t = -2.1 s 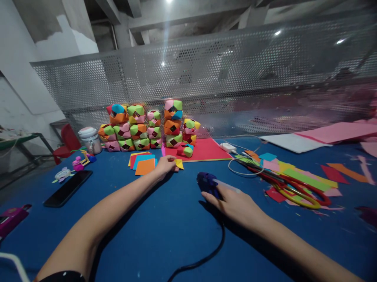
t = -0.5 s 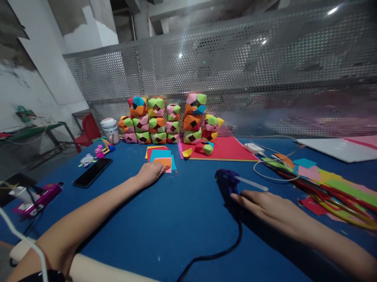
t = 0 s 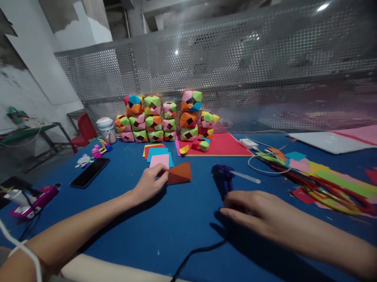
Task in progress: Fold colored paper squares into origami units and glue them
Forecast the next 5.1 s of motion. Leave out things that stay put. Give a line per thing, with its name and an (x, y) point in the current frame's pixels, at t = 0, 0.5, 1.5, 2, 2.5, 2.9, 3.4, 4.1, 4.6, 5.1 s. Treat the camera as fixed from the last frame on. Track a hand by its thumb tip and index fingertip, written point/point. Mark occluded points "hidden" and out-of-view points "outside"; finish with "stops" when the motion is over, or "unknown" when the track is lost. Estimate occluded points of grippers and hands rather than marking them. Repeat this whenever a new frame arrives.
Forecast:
orange paper square: (179, 173) (183, 184) (181, 202) (180, 203) (180, 206) (183, 205) (186, 192) (195, 193) (189, 198) (185, 207)
left hand: (167, 173)/(169, 175) (170, 179)/(170, 180) (170, 193)/(176, 193) (172, 194)/(176, 197) (175, 200)/(179, 203) (174, 201)/(175, 204) (176, 192)/(175, 199) (179, 191)/(179, 187) (177, 192)/(178, 193) (171, 194)/(175, 197)
right hand: (223, 211)/(231, 219) (193, 185)/(188, 179) (195, 201)/(186, 193) (191, 202)/(184, 200) (187, 205)/(182, 204) (199, 207)/(204, 215) (196, 193)/(197, 178) (197, 192)/(194, 181) (196, 197)/(193, 197) (194, 204)/(188, 205)

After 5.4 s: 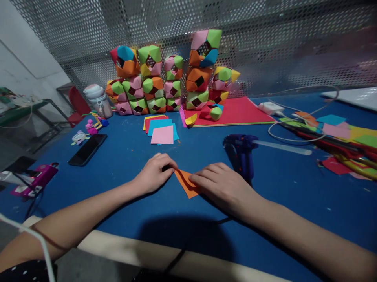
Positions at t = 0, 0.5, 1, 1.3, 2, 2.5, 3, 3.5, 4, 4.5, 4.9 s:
orange paper square: (188, 183) (187, 182) (188, 183) (188, 183) (193, 178) (190, 184) (195, 184) (189, 182) (200, 185) (196, 177) (198, 181)
left hand: (173, 169)/(178, 171) (173, 169)/(178, 172) (173, 169)/(178, 172) (172, 169)/(178, 172) (199, 200)/(197, 193) (189, 187)/(182, 186) (189, 188)/(181, 185) (185, 184)/(182, 169) (187, 174)/(190, 174) (188, 168)/(188, 167) (191, 172)/(189, 169)
right hand: (198, 184)/(191, 182) (199, 191)/(193, 192) (198, 192)/(193, 192) (200, 195)/(193, 194) (204, 201)/(199, 201) (208, 195)/(193, 191) (228, 189)/(223, 194) (232, 176)/(222, 178) (207, 177)/(201, 158) (205, 173)/(200, 160) (204, 173)/(205, 170)

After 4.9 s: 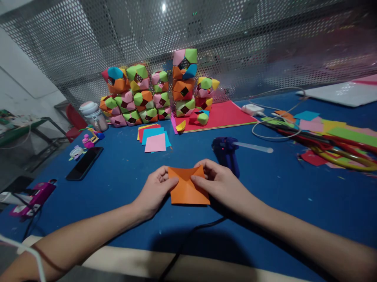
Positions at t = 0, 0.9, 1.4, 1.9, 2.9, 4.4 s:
orange paper square: (188, 186) (186, 186) (185, 191) (188, 190) (186, 187) (189, 195)
left hand: (180, 178)/(180, 175) (170, 179)/(174, 179) (173, 184)/(184, 177) (179, 185)/(183, 180) (181, 180)/(181, 174) (189, 184)/(188, 184)
right hand: (193, 177)/(194, 175) (197, 182)/(188, 175) (194, 186)/(184, 183) (196, 178)/(185, 172) (195, 175)/(190, 168) (191, 176)/(191, 179)

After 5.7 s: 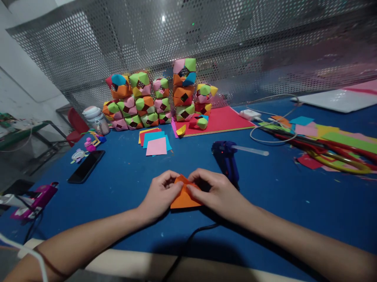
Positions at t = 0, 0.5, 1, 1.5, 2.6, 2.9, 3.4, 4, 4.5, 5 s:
left hand: (184, 183)/(185, 184) (181, 183)/(186, 184) (187, 187)/(185, 183) (183, 185)/(187, 182) (183, 188)/(185, 191) (184, 187)/(184, 190) (184, 190)/(181, 192) (181, 189)/(176, 188) (179, 189)/(174, 188) (182, 191)/(176, 191)
right hand: (191, 185)/(191, 188) (196, 185)/(187, 188) (193, 187)/(186, 189) (193, 182)/(190, 187) (192, 188)/(187, 189) (193, 183)/(187, 186) (193, 183)/(190, 189) (193, 182)/(193, 185) (192, 187)/(183, 188) (194, 181)/(192, 186)

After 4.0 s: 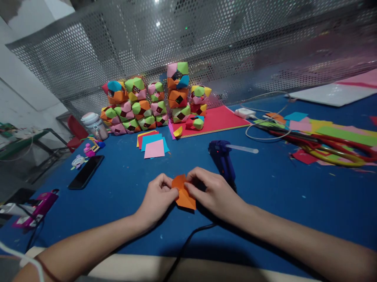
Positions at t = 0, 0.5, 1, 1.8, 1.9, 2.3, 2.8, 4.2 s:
orange paper square: (184, 193) (184, 196) (186, 197) (188, 198) (188, 199) (189, 200) (187, 199) (189, 211)
left hand: (178, 190)/(173, 190) (176, 190)/(171, 190) (180, 193)/(174, 193) (179, 193)/(174, 192) (180, 192)/(175, 192) (183, 191)/(177, 192) (180, 190)/(174, 191) (182, 199)/(178, 197)
right hand: (190, 183)/(189, 187) (188, 188)/(180, 189) (191, 183)/(188, 187) (185, 186)/(185, 191) (186, 186)/(186, 192) (186, 186)/(187, 191) (185, 184)/(186, 193) (184, 190)/(184, 196)

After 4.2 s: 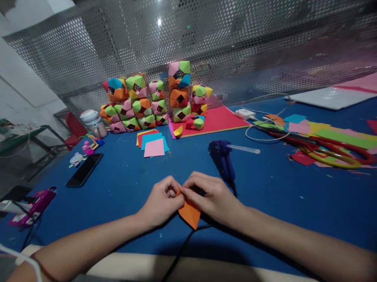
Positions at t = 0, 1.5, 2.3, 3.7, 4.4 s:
orange paper square: (189, 210) (181, 186) (181, 192) (183, 193) (184, 194)
left hand: (182, 198)/(177, 196) (176, 184)/(173, 183) (181, 188)/(177, 188) (182, 186)/(180, 187) (183, 185)/(185, 186)
right hand: (185, 189)/(184, 196) (188, 183)/(186, 186) (186, 189)/(183, 188) (186, 184)/(184, 187) (187, 186)/(189, 191)

